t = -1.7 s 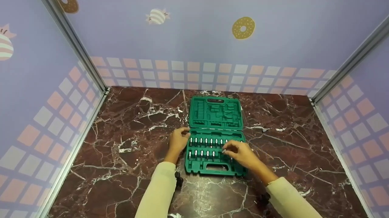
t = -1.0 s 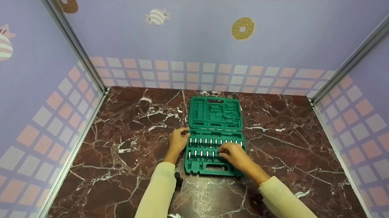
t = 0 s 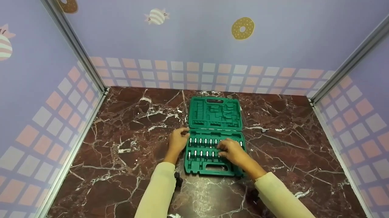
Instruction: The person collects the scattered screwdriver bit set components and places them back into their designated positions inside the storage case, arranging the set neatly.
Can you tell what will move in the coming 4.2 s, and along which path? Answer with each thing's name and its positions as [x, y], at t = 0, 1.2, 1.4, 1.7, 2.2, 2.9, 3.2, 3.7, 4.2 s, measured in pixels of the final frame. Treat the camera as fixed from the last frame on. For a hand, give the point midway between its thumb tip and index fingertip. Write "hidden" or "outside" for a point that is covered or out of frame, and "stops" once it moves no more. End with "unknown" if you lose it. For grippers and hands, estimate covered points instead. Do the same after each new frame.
right hand: [215, 149] [220, 147] [226, 144] [234, 140] [250, 133] [258, 128] stops

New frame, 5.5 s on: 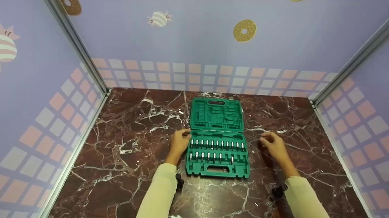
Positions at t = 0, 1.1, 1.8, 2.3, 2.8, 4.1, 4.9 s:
silver screwdriver bit socket: [263, 137] [239, 149] [230, 154] stops
right hand: [258, 134] [236, 146] [226, 152] [224, 153] [224, 152] [225, 151] [225, 147]

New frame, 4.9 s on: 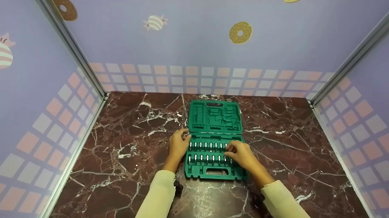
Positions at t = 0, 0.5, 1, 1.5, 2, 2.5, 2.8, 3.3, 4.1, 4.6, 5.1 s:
green plastic tool case: [215, 140] [215, 140] [215, 140] [215, 140] [216, 139] [217, 136] [218, 133] [221, 130] [223, 129] [224, 133] [224, 137]
left hand: [188, 130] [194, 123] [191, 114] [186, 113] [188, 117] [189, 115] [190, 112] [192, 108] [195, 103] [193, 103] [194, 111]
right hand: [223, 149] [228, 133] [237, 117] [240, 118] [238, 119] [241, 117] [244, 115] [248, 113] [250, 109] [257, 109] [258, 115]

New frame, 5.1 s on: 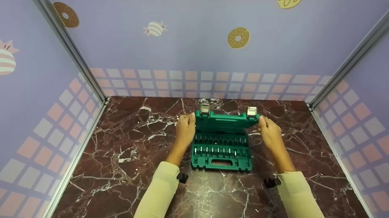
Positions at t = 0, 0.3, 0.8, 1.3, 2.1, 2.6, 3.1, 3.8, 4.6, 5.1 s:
left hand: [193, 115] [195, 115] [194, 117] [194, 122] [194, 129] [194, 131] [194, 135] [196, 143] [195, 144] [199, 143]
right hand: [257, 119] [256, 123] [254, 123] [253, 128] [252, 133] [251, 136] [250, 140] [245, 145] stops

